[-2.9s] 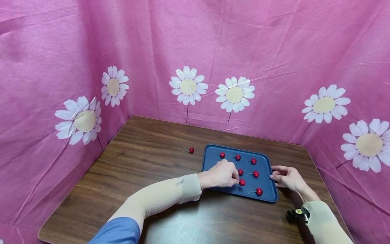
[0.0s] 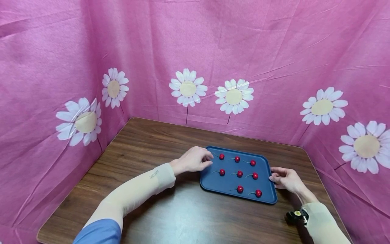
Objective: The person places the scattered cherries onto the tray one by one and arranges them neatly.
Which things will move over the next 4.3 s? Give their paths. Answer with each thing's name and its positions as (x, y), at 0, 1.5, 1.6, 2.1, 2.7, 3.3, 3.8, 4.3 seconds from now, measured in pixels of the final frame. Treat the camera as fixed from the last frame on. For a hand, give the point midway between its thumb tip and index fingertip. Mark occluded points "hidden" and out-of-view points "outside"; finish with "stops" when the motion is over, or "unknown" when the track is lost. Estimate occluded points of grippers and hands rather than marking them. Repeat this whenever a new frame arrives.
red cherry with stem: hidden (191, 151) (192, 151) (192, 152) (204, 160) (221, 180) (222, 186) (221, 187)
left hand: (217, 162) (193, 154) (193, 154) (193, 155) (204, 163) (223, 182) (222, 189) (221, 190)

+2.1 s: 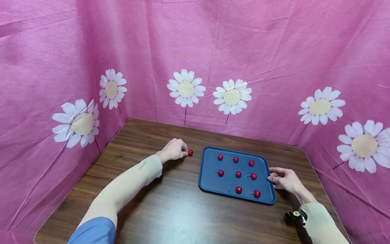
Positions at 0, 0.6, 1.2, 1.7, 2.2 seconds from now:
red cherry with stem: (190, 152) (202, 161) (220, 181) (221, 187) (219, 188)
left hand: (191, 155) (203, 163) (221, 183) (221, 189) (220, 190)

